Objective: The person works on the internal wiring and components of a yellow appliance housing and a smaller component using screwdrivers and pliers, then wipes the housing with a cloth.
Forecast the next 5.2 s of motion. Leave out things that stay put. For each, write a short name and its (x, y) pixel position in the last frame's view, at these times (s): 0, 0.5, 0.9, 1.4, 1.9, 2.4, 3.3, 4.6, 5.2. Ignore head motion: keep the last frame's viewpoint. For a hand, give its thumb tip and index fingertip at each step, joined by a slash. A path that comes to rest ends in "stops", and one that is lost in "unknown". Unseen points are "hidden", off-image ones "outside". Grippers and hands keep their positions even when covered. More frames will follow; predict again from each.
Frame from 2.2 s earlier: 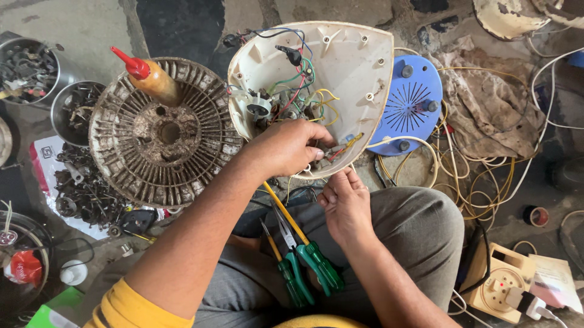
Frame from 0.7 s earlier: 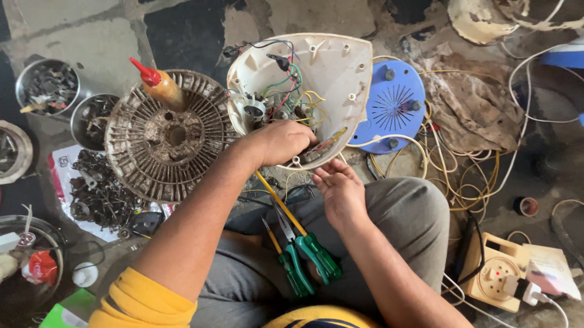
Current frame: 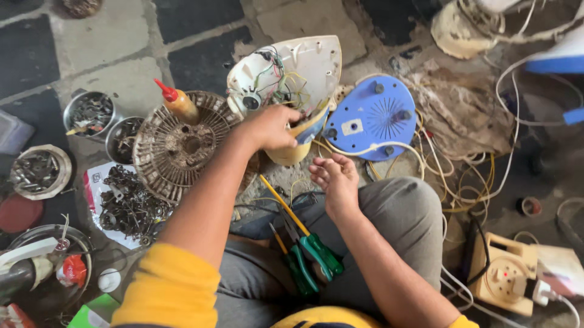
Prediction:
yellow appliance housing: (287, 98) (282, 92) (284, 84) (284, 88) (285, 89) (283, 88) (278, 86) (279, 112) (284, 72)
left hand: (297, 147)/(301, 127) (290, 107)/(292, 93) (287, 102)/(292, 90) (288, 106)/(290, 95) (289, 107)/(294, 94) (289, 105)/(293, 93) (285, 107)/(289, 93) (288, 112)/(284, 101) (277, 108)/(285, 95)
right hand: (331, 161)/(331, 156) (315, 104)/(318, 101) (311, 103)/(311, 99) (305, 104)/(308, 98) (305, 104)/(308, 97) (305, 102)/(307, 95) (298, 106)/(298, 100) (301, 115)/(301, 109) (309, 109)/(309, 104)

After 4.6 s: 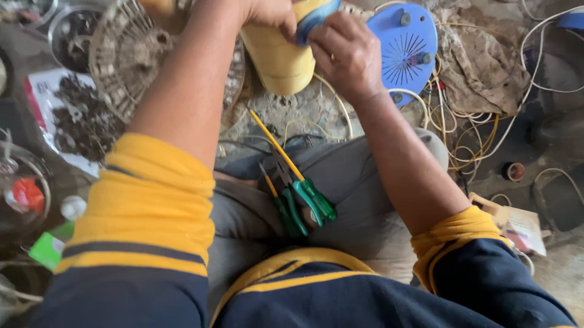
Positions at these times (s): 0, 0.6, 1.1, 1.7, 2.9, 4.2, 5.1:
yellow appliance housing: (281, 38) outside outside outside outside outside outside
short green-handled screwdriver: (280, 205) (280, 205) (280, 205) hidden (281, 178) (384, 64) (376, 95)
left hand: (294, 39)/(290, 23) (281, 32)/(292, 13) (322, 19)/(319, 8) (316, 2)/outside (310, 11)/outside (313, 11)/outside (320, 39)/(331, 10)
right hand: (314, 45)/(316, 36) (327, 38)/(329, 30) (333, 33)/(335, 24) (341, 33)/(336, 30) (292, 172)/(293, 156) (383, 76)/(391, 50) (384, 86)/(374, 96)

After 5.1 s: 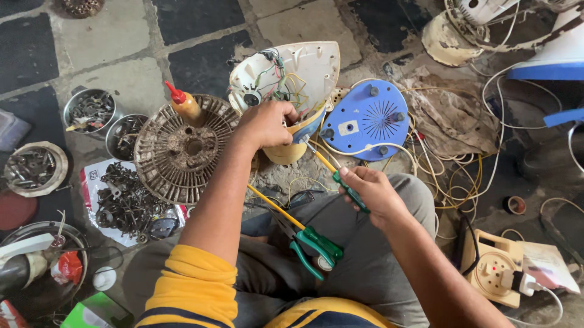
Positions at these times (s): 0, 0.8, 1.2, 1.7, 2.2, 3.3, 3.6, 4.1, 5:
short green-handled screwdriver: (339, 177) (335, 179) (335, 180) (331, 181) (337, 171) (340, 166) stops
right hand: (341, 169)/(338, 177) (334, 173)/(329, 170) (334, 175)/(327, 171) (332, 175)/(325, 172) (342, 171)/(337, 163) (336, 171)/(336, 153) (337, 165)/(332, 159) (331, 164)/(329, 155) (335, 170)/(332, 151)

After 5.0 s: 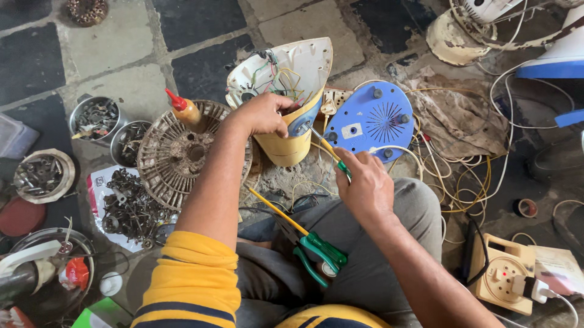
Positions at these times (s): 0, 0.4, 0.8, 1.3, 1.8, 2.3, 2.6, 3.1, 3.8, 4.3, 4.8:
short green-handled screwdriver: (340, 165) (339, 165) (340, 172) (342, 156) (337, 158) (346, 166) (340, 170) (329, 169) (328, 169) (327, 169) (336, 169)
right hand: (338, 170)/(336, 150) (336, 171)/(335, 151) (336, 166)/(336, 162) (338, 161)/(341, 151) (342, 155)/(330, 162) (344, 153)/(332, 150) (342, 161)/(332, 152) (327, 172)/(326, 157) (327, 172)/(325, 158) (332, 168)/(325, 159) (331, 163)/(330, 158)

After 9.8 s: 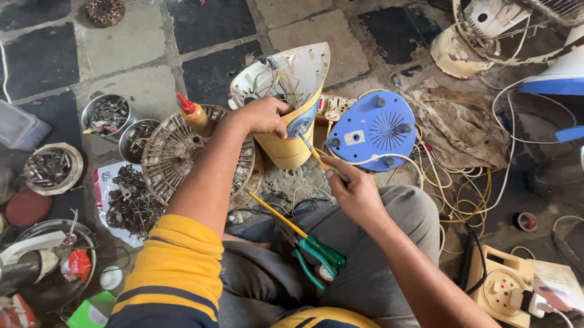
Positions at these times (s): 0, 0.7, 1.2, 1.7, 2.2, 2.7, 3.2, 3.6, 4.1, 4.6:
yellow appliance housing: (284, 104) (285, 105) (285, 103) (285, 104) (286, 105) (286, 105) (286, 105) (285, 104) (296, 108) (290, 96)
short green-handled screwdriver: (328, 169) (326, 168) (325, 174) (325, 171) (325, 172) (325, 174) (323, 173) (325, 186) (365, 206) (314, 247)
left hand: (282, 138)/(294, 121) (282, 139)/(295, 121) (283, 141)/(296, 121) (281, 141)/(294, 122) (281, 141)/(295, 121) (281, 142)/(295, 123) (281, 142)/(296, 123) (282, 145)/(298, 124) (298, 158)/(310, 141) (284, 123)/(280, 101)
right hand: (329, 174)/(325, 160) (324, 172)/(322, 155) (325, 170)/(318, 159) (323, 176)/(322, 161) (322, 177)/(321, 160) (320, 177)/(319, 161) (320, 175)/(319, 163) (328, 175)/(317, 167) (364, 198)/(354, 192) (318, 250)/(313, 235)

